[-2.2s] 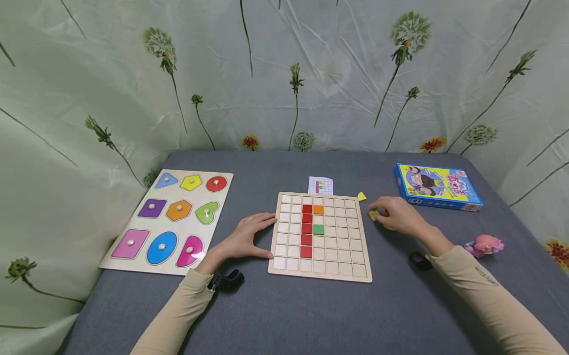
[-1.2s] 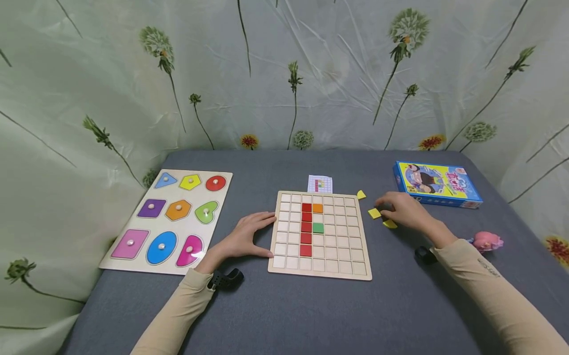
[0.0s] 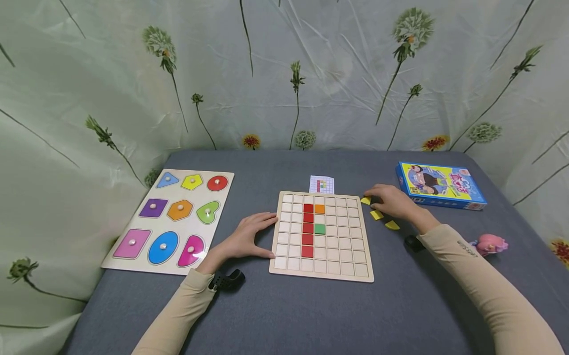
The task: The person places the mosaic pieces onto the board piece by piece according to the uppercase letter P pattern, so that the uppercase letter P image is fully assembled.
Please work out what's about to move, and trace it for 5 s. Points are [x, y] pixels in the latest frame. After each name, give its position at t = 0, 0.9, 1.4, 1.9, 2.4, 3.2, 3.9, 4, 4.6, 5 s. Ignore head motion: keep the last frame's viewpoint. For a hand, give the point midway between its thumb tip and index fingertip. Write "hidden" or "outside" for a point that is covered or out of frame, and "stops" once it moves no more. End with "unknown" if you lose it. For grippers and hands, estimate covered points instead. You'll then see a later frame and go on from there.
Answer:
yellow quarter-circle mosaic tile: [365, 200] [368, 202] [367, 204] [363, 205] [354, 209] [337, 208] [331, 209] stops
right hand: [366, 202] [368, 205] [368, 207] [363, 209] [354, 212] [337, 210] [330, 212] [330, 212] [331, 212] [342, 210]

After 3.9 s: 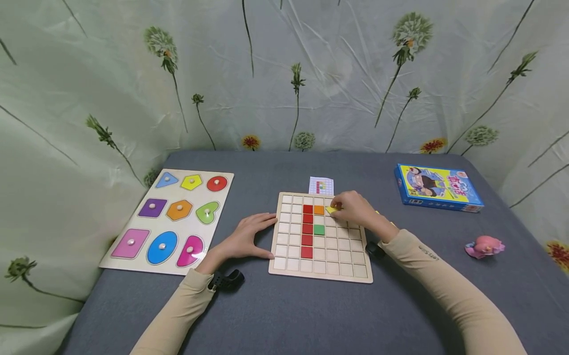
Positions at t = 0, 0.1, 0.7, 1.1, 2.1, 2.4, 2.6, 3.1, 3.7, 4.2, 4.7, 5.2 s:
yellow square mosaic tile: hidden hidden hidden hidden [374, 217] [375, 216] [375, 216] [374, 218] [371, 218] [366, 217] [359, 218] [348, 219]
right hand: [329, 213] [329, 213] [330, 213] [341, 211] [371, 214] [376, 216] [376, 216] [376, 220] [373, 220] [368, 220] [360, 220] [349, 220]

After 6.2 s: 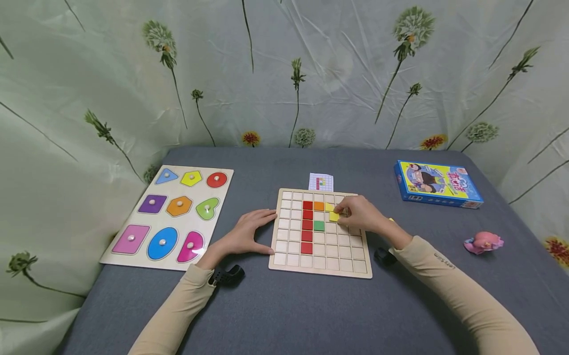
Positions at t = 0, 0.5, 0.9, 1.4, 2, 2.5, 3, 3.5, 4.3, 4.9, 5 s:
right hand: [334, 218] [331, 218] [330, 218] [330, 218] [330, 218] [346, 216] [367, 215] [381, 218] [388, 224] stops

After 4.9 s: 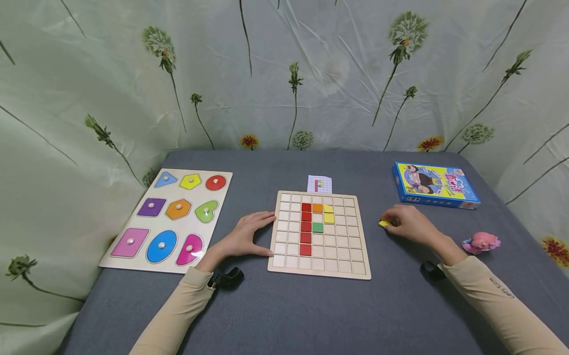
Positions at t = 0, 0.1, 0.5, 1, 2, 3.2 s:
yellow quarter-circle mosaic tile: [384, 223] [383, 223] [377, 224] [360, 225] [343, 228] hidden
right hand: [383, 224] [382, 224] [375, 224] [357, 227] [339, 229] unknown

